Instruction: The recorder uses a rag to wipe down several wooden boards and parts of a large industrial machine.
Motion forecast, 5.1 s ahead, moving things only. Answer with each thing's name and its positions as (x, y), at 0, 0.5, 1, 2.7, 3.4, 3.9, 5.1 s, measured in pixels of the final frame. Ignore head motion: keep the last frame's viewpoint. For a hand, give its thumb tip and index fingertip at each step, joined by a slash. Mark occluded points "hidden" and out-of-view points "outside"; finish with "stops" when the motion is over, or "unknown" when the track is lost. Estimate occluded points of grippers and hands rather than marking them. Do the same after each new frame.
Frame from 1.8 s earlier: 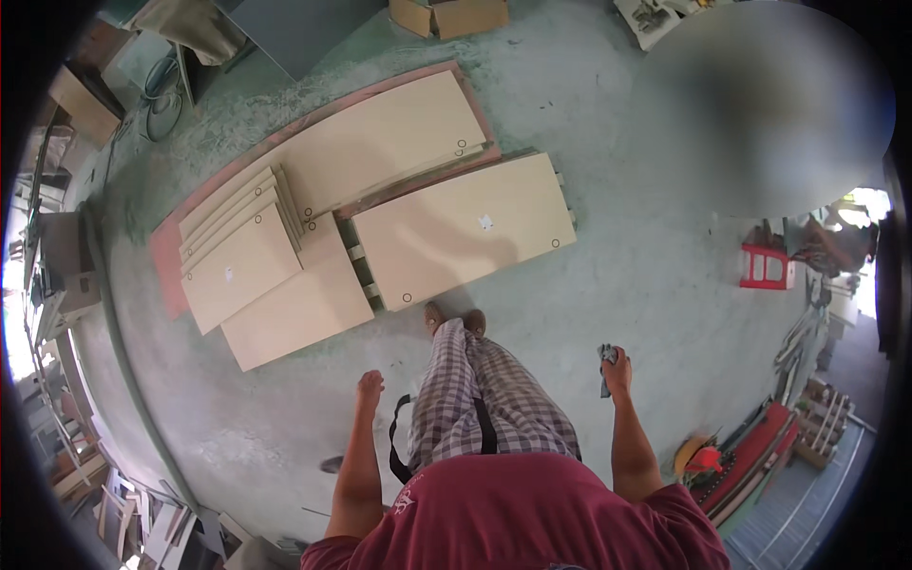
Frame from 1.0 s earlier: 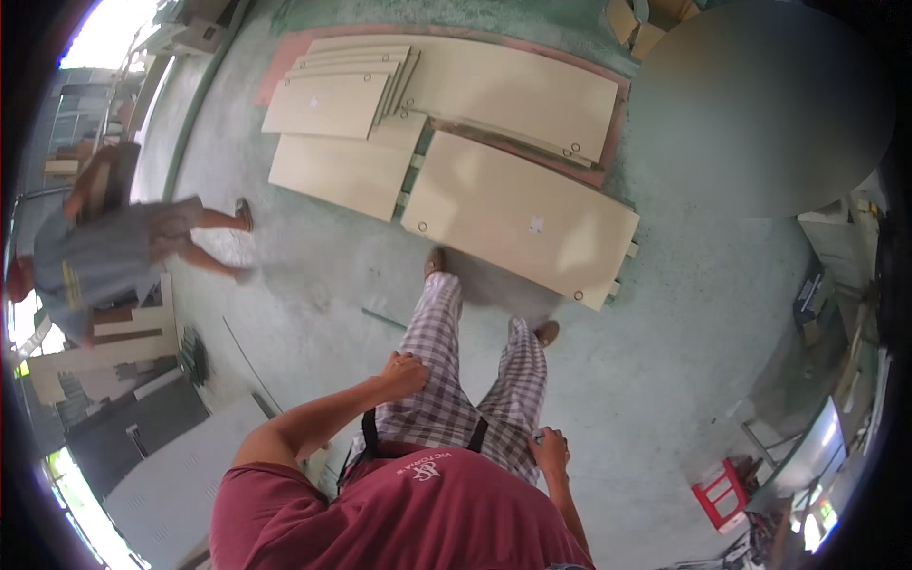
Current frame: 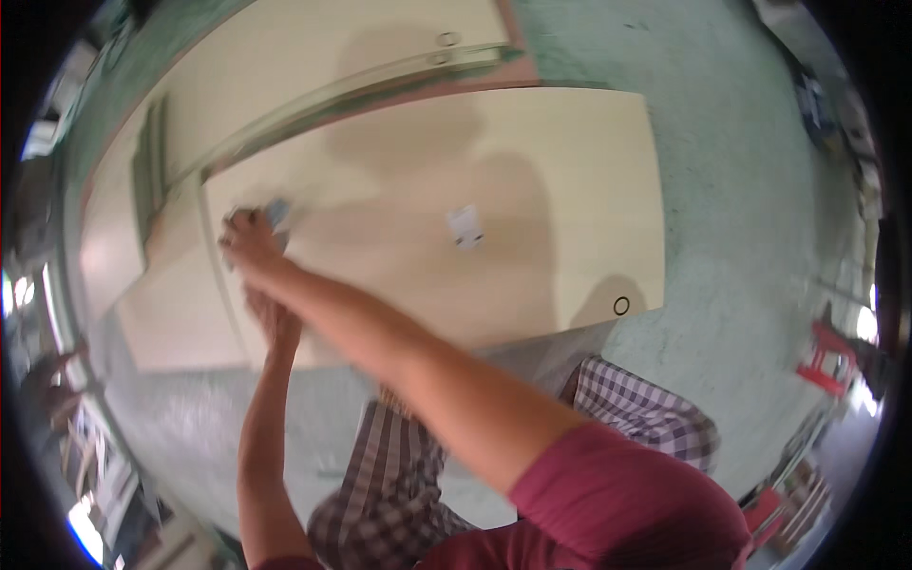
blue-grey rag: (271, 215) (563, 117) (639, 321) (565, 276) (556, 245) (572, 268) (519, 315)
left hand: (278, 309)/(248, 289) (269, 330)/(242, 310) (262, 337)/(236, 321) (278, 303)/(256, 283) (425, 294)/(420, 236) (553, 291)/(569, 273) (498, 335)/(513, 320)
right hand: (231, 269)/(228, 261) (559, 132)/(567, 106) (626, 341)/(619, 320) (575, 284)/(563, 267) (554, 277)/(564, 238) (609, 249)/(617, 227) (594, 256)/(596, 237)

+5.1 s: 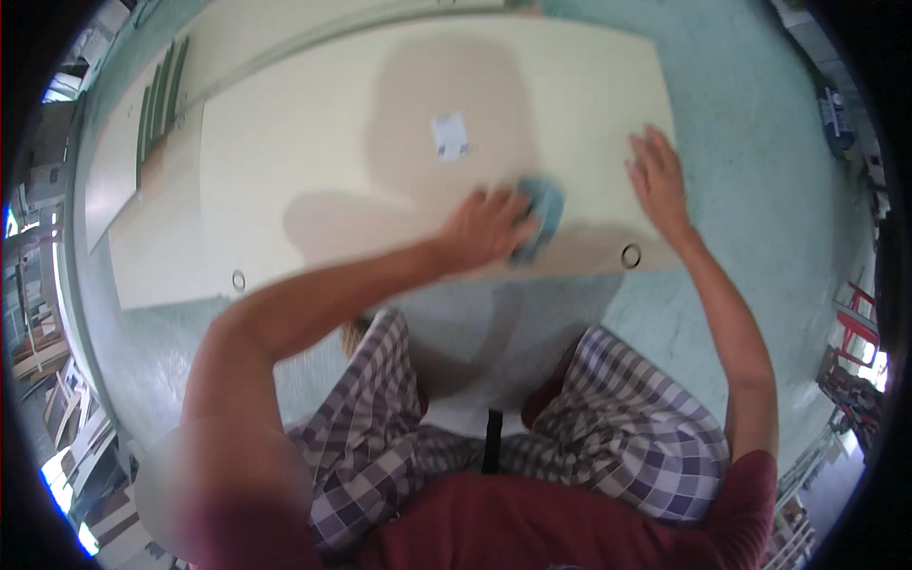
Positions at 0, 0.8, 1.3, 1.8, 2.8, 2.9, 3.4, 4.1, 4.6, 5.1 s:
blue-grey rag: (537, 214) (222, 241) (272, 168) (354, 273) (191, 105) (195, 111) (257, 128) (354, 48) (710, 146) (456, 98)
left hand: (509, 239)/(529, 219) (229, 257)/(219, 237) (261, 198)/(265, 177) (345, 314)/(350, 291) (194, 118)/(187, 106) (199, 124)/(195, 114) (263, 159)/(254, 133) (295, 167)/(273, 153) (308, 165)/(285, 140) (326, 154)/(313, 128)
right hand: (634, 164)/(636, 140) (629, 154)/(626, 124) (622, 147)/(619, 117) (563, 132)/(556, 101) (552, 109)/(544, 81) (554, 109)/(548, 81) (555, 103)/(554, 75) (348, 63)/(346, 55) (707, 150)/(721, 133) (464, 125)/(449, 86)

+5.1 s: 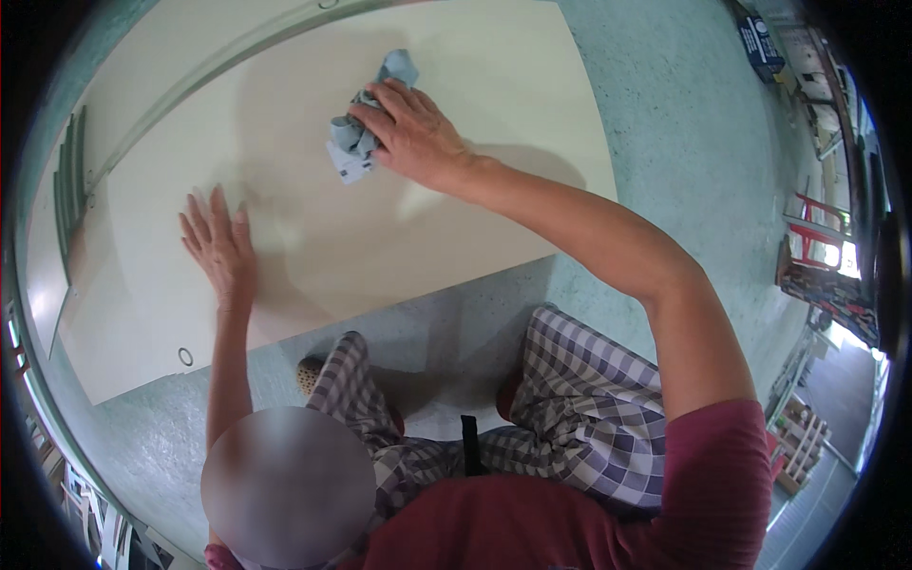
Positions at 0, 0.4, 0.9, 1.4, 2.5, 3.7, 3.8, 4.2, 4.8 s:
blue-grey rag: (365, 117) (569, 148) (547, 123) (475, 75) (429, 129) (346, 86) (355, 89) (104, 301) (116, 178)
left hand: (238, 213)/(217, 187) (221, 227)/(201, 204) (235, 226)/(213, 202) unknown
right hand: (380, 144)/(356, 106) (569, 167)/(575, 135) (544, 156)/(543, 117) (501, 113)/(489, 65) (484, 178)/(458, 148) (558, 150)/(564, 116) (550, 152)/(555, 120) (553, 155)/(555, 120) (554, 168)/(556, 132)

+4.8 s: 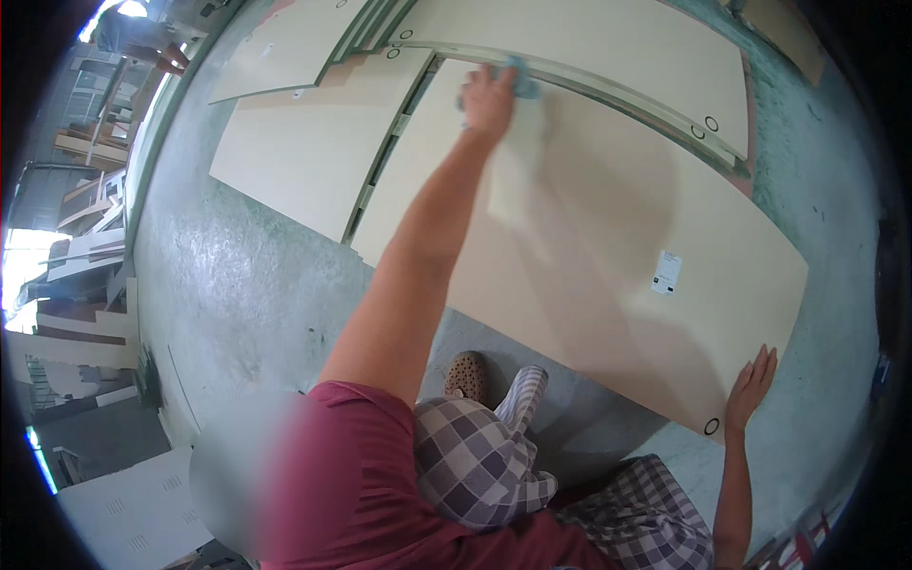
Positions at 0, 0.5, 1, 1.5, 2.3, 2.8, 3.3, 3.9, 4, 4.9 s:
blue-grey rag: (513, 80) (407, 195) (613, 375) (652, 175) (673, 327) (763, 291) (785, 259) (729, 181) (746, 194) (727, 446)
left hand: (505, 90)/(512, 72) (397, 198)/(401, 178) (599, 369)/(618, 355) (635, 184)/(655, 163) (636, 283)/(642, 253) (627, 290)/(633, 256) (607, 280)/(617, 247) (619, 264)/(627, 231) (617, 263)/(625, 230) unknown
right hand: (752, 365)/(767, 346) (764, 355)/(777, 337) (768, 360)/(781, 342) (763, 348)/(777, 330) (667, 356)/(663, 341) (767, 310)/(779, 291) (779, 264)/(796, 251) (709, 196)/(720, 178) (735, 207)/(749, 193) (732, 453)/(741, 432)

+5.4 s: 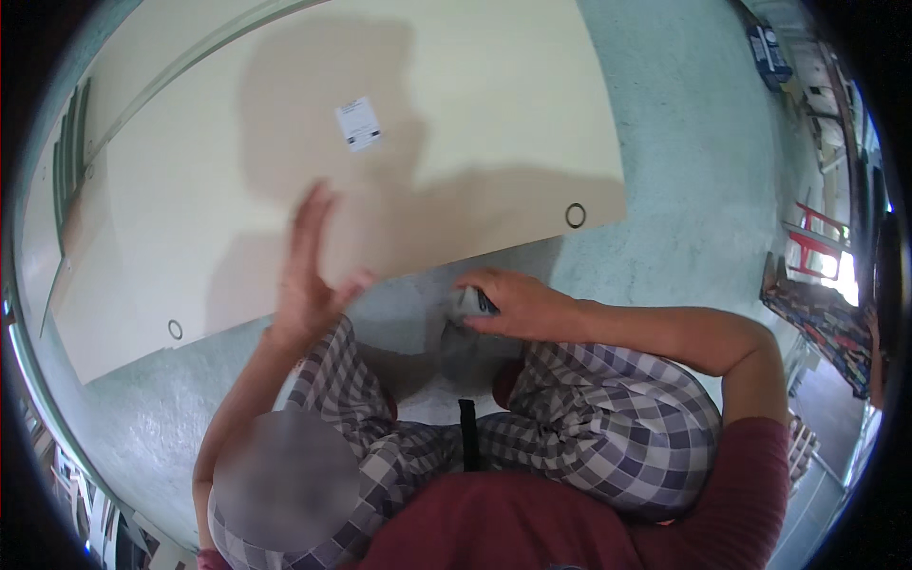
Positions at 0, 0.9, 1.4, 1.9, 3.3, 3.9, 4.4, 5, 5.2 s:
blue-grey rag: (467, 325) (126, 370) (203, 156) (228, 73) (158, 272) (594, 27) (530, 6) outside (539, 157)
left hand: (371, 273)/(334, 195) (124, 354)/(106, 345) (191, 187)/(177, 157) (284, 65)/(273, 34) (144, 282)/(124, 262) (153, 279)/(133, 264) (155, 283)/(137, 271) stops
right hand: (482, 314)/(472, 275) (466, 242)/(457, 231) (518, 117)/(527, 78) (518, 107)/(524, 71) (166, 283)/(142, 275) (586, 19)/(600, 1) outside (504, 16)/outside (500, 181)/(488, 127)

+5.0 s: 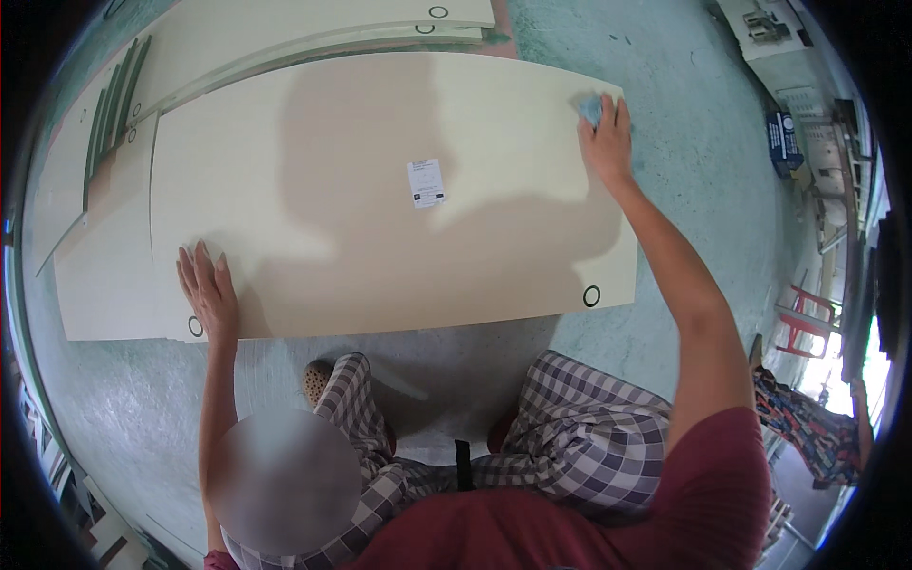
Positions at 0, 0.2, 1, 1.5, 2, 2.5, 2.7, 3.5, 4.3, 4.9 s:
blue-grey rag: (593, 110) (588, 244) (438, 319) (586, 121) (329, 304) (688, 145) (681, 144) (261, 282) (197, 261) (256, 103)
left hand: (219, 263)/(201, 244) (218, 259)/(199, 239) (225, 258)/(206, 237) (220, 259)/(198, 237) (222, 239)/(203, 216) (261, 251)/(236, 223) (290, 253)/(273, 218) (206, 359)/(185, 318) (213, 286)/(185, 255) (260, 153)/(263, 120)
right hand: (583, 125)/(604, 97) (554, 255)/(559, 214) (429, 359)/(403, 358) (575, 127)/(592, 99) (361, 310)/(330, 309) (668, 143)/(679, 127) (677, 132)/(707, 125) (223, 282)/(229, 211) (502, 169)/(502, 121) (511, 172)/(509, 125)

